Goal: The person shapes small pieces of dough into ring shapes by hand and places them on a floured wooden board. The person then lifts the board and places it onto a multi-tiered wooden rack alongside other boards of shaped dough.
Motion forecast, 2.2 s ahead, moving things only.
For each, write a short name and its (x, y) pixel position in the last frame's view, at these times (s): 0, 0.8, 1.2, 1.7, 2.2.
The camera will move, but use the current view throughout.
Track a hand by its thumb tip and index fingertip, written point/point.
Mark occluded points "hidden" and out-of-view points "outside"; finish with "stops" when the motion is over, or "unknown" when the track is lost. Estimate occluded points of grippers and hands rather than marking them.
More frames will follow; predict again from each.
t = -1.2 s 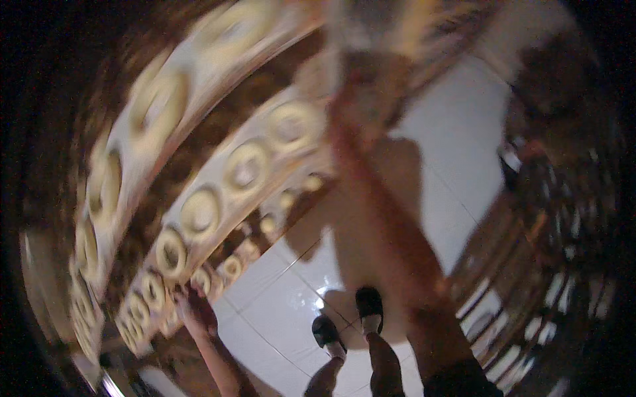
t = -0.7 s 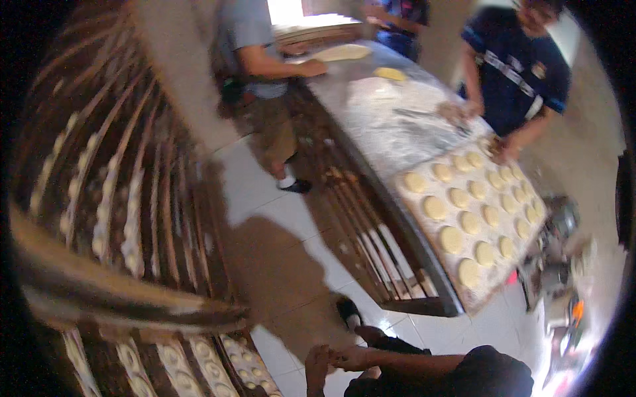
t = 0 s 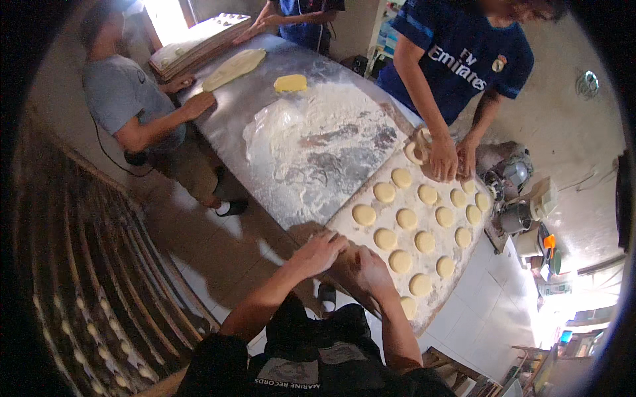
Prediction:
small round dough piece: hidden (286, 142) (285, 143) (298, 157) (325, 219)
left hand: (340, 250)/(339, 240) (278, 145)/(279, 142) (281, 144)/(285, 133) (301, 136)/(322, 133) (327, 191)/(331, 192)
right hand: (358, 264)/(360, 249) (289, 148)/(300, 145) (294, 134)/(308, 123) (322, 162)/(333, 161) (338, 212)/(354, 202)

